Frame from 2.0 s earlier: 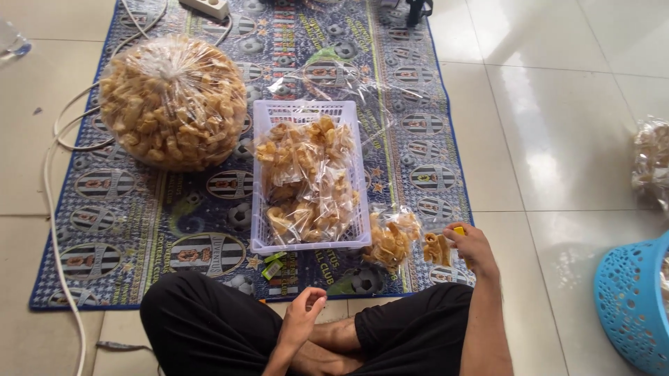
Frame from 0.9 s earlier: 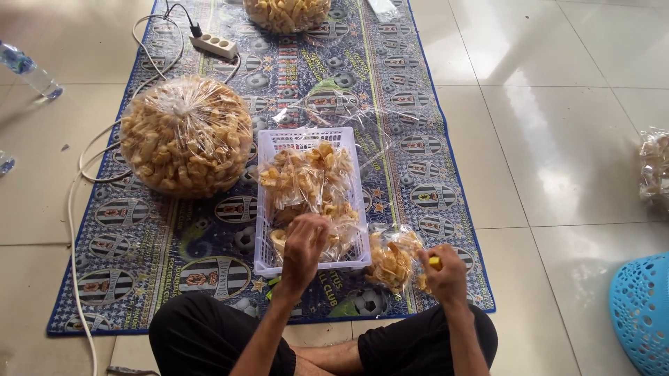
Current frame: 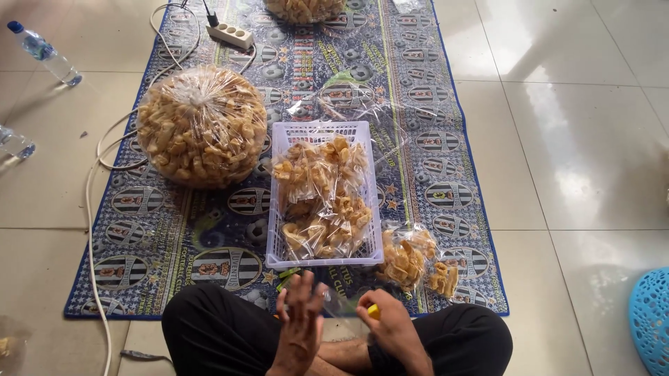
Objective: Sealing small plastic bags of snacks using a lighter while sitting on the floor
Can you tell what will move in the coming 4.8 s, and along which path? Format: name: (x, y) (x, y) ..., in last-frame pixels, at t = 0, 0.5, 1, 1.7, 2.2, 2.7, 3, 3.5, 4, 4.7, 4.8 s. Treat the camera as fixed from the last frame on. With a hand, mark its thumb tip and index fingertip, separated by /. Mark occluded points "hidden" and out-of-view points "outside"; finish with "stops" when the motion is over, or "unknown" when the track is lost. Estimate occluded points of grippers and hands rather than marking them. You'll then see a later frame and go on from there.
yellow stapler: (373, 310) (352, 298) (354, 214) (340, 294) (344, 301) (344, 305) (353, 301) (345, 299) (340, 300) (356, 312) (361, 312)
small clear plastic bag: (340, 306) (334, 306) (319, 297) (321, 298) (322, 303) (322, 303) (326, 303) (325, 303) (325, 304) (328, 310) (335, 313)
pale fried snack piece: hidden hidden (350, 213) (315, 295) (311, 296) (312, 299) (323, 290) (323, 299) (322, 305) (326, 312) (334, 314)
left hand: (317, 317)/(322, 288) (337, 317)/(325, 290) (335, 309)/(312, 282) (334, 308)/(311, 281) (330, 308)/(315, 286) (333, 312)/(315, 288) (340, 314)/(318, 284) (333, 315)/(322, 289) (332, 317)/(322, 290) (337, 327)/(315, 284) (318, 309)/(325, 283)
right hand: (357, 310)/(360, 313) (332, 295)/(331, 287) (344, 223)/(351, 209) (317, 299)/(322, 301) (316, 293)/(318, 303) (318, 298)/(321, 305) (330, 290)/(327, 294) (324, 299)/(328, 306) (323, 297)/(325, 290) (349, 315)/(343, 307) (356, 316)/(349, 309)

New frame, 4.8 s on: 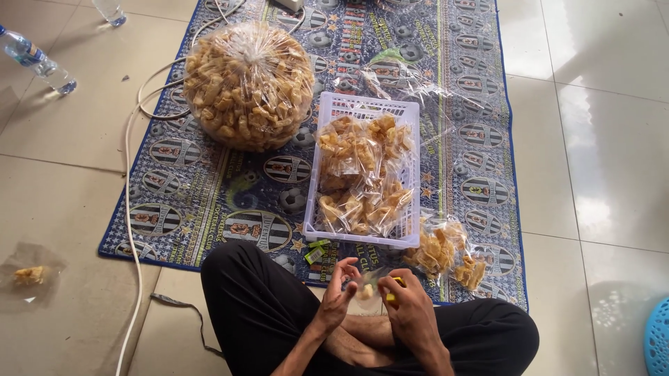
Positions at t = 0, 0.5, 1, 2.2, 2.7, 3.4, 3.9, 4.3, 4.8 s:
yellow stapler: (393, 294) (417, 299) (432, 299) (438, 305) (442, 301) (419, 304) (425, 313) (419, 308) (401, 305)
small clear plastic bag: (367, 290) (377, 286) (388, 293) (390, 299) (388, 289) (384, 291) (378, 294) stops
pale fried snack piece: (366, 291) (369, 289) (382, 299) (384, 306) (378, 292) (377, 296) (363, 293) stops
left hand: (354, 284)/(357, 260) (364, 276)/(367, 278) (370, 272)/(370, 275) (376, 274)/(379, 273) (371, 277)/(372, 268) (381, 283)/(379, 284) (380, 284)/(377, 284) (381, 286)/(380, 286) (387, 290)/(386, 290)
right hand: (387, 297)/(382, 289) (398, 289)/(408, 268) (409, 282)/(407, 287) (419, 283)/(413, 282) (419, 284)/(415, 272) (395, 291)/(396, 296) (423, 291)/(421, 282) (396, 313)/(411, 279) (387, 313)/(390, 283)

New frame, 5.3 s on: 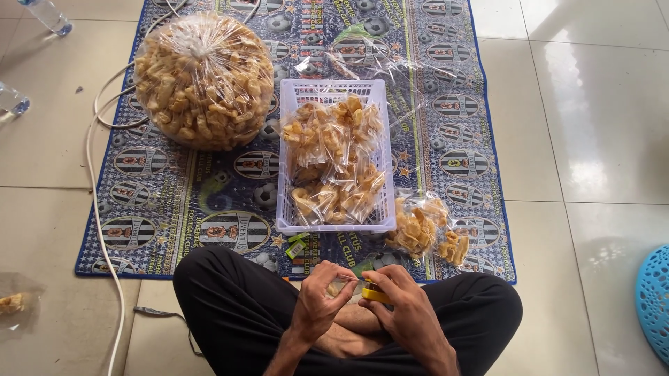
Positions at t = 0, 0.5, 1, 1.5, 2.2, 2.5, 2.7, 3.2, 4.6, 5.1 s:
yellow stapler: (375, 294) (372, 295) (373, 291) (380, 292) (474, 256) (478, 230) (476, 231) (430, 252) (419, 287) (414, 285)
small clear plastic bag: (344, 286) (345, 288) (346, 288) (354, 287) (437, 250) (448, 243) (449, 241) (447, 266) stops
pale fried snack piece: (336, 288) (339, 290) (339, 290) (382, 272) (433, 250) (449, 247) hidden hidden hidden hidden
small clear bag of snacks: hidden hidden hidden hidden hidden (337, 202) (339, 197) (351, 211) (368, 271) (366, 275)
left hand: (356, 281)/(354, 281) (358, 283)/(357, 283) (360, 283)/(358, 284) (364, 284)/(362, 282) (368, 242)/(364, 227) (339, 215)/(347, 194) (347, 208)/(350, 196) (368, 222)/(368, 213) (356, 261)/(358, 264) (351, 260)/(352, 262)
right hand: (361, 301)/(361, 273) (360, 304)/(359, 276) (362, 302)/(360, 277) (367, 305)/(368, 262) (457, 246)/(452, 243) (464, 223)/(460, 225) (468, 219)/(474, 216) (414, 239)/(411, 226) (397, 275)/(398, 263) (398, 263)/(389, 259)

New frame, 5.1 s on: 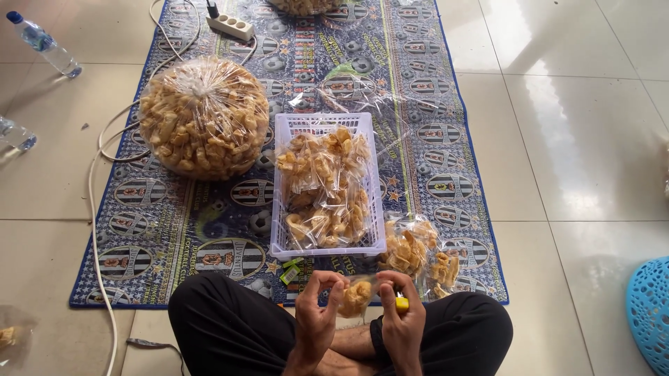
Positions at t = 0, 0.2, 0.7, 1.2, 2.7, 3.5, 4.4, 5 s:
yellow stapler: (401, 304) (393, 305) (398, 306) (399, 308) (375, 305) (408, 309) (400, 311) (375, 325)
small clear bag of snacks: (355, 296) (351, 297) (351, 312) (352, 325) (338, 309) (339, 299) (338, 305) (340, 315)
left hand: (340, 282)/(342, 283) (336, 281)/(339, 284) (338, 281)/(342, 283) (338, 284)/(343, 283) (335, 293)/(333, 284) (342, 289)/(340, 290) (346, 295)/(344, 298) (361, 310)/(356, 312)
right hand: (385, 283)/(378, 280) (371, 287)/(368, 291) (374, 287)/(370, 283) (376, 288)/(373, 288) (350, 294)/(350, 295) (384, 294)/(384, 301) (387, 315)/(388, 288) (359, 336)/(360, 304)

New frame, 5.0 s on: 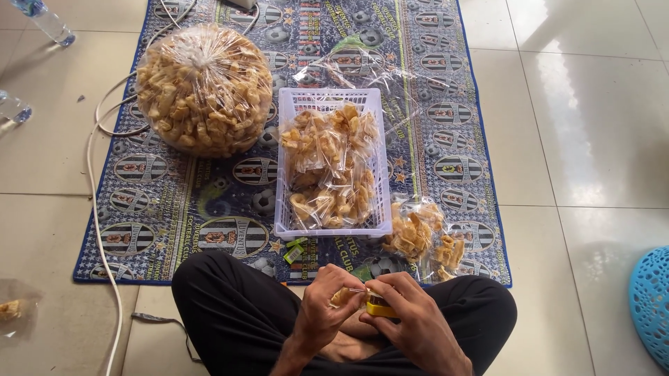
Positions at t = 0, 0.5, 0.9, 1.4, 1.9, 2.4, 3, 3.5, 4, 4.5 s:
yellow stapler: (380, 307) (381, 306) (379, 305) (378, 302) (415, 305) (476, 267) (447, 243) (404, 271) (407, 294) (409, 300)
small clear bag of snacks: (346, 298) (347, 298) (346, 298) (346, 299) (365, 297) (449, 254) (434, 249) (449, 235) stops
small clear bag of snacks: hidden hidden hidden hidden hidden hidden (305, 164) (349, 223) (374, 264) (373, 284)
left hand: (366, 292)/(361, 293) (367, 292)/(362, 294) (368, 292)/(361, 294) (368, 294)/(362, 295) (369, 285)/(366, 285) (323, 229)/(323, 222) (305, 159)/(301, 156) (337, 228)/(340, 235) (357, 267)/(362, 276) (359, 268)/(359, 253)
right hand: (364, 317)/(366, 286) (369, 314)/(366, 285) (371, 311)/(365, 283) (363, 312)/(367, 286) (390, 294)/(388, 287) (462, 256)/(467, 250) (438, 235)/(446, 227) (386, 257)/(390, 246) (389, 276)/(387, 276) (388, 286)/(386, 293)

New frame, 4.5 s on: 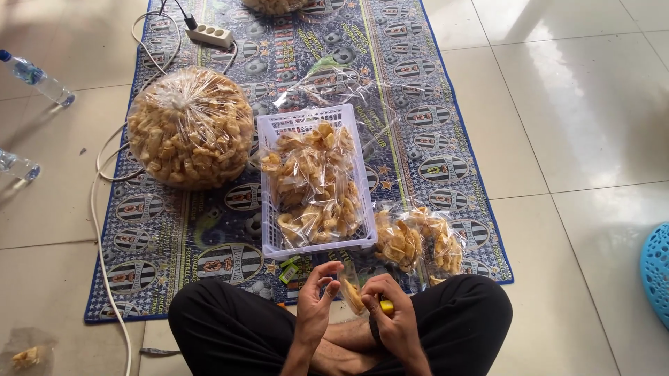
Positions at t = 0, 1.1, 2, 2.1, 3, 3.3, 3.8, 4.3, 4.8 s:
yellow stapler: (386, 306) (392, 303) (392, 306) (393, 306) (366, 298) (365, 298) (384, 306) (387, 332) (367, 314)
small clear bag of snacks: (352, 294) (349, 312) (347, 304) (346, 301) (337, 299) (332, 301) (332, 299) (324, 297) (329, 305)
left hand: (338, 280)/(340, 265) (335, 283)/(337, 284) (334, 282)/(334, 282) (333, 280)/(330, 273) (329, 290)/(324, 279) (342, 294)/(341, 288) (334, 289)/(335, 289) (326, 287)/(328, 290) (337, 295)/(334, 297)
right hand: (363, 294)/(364, 302) (370, 284)/(369, 287) (370, 286)/(368, 292) (370, 288)/(367, 292) (344, 289)/(344, 290) (343, 289)/(345, 290) (362, 295)/(364, 300) (390, 298)/(369, 306) (343, 325)/(354, 291)

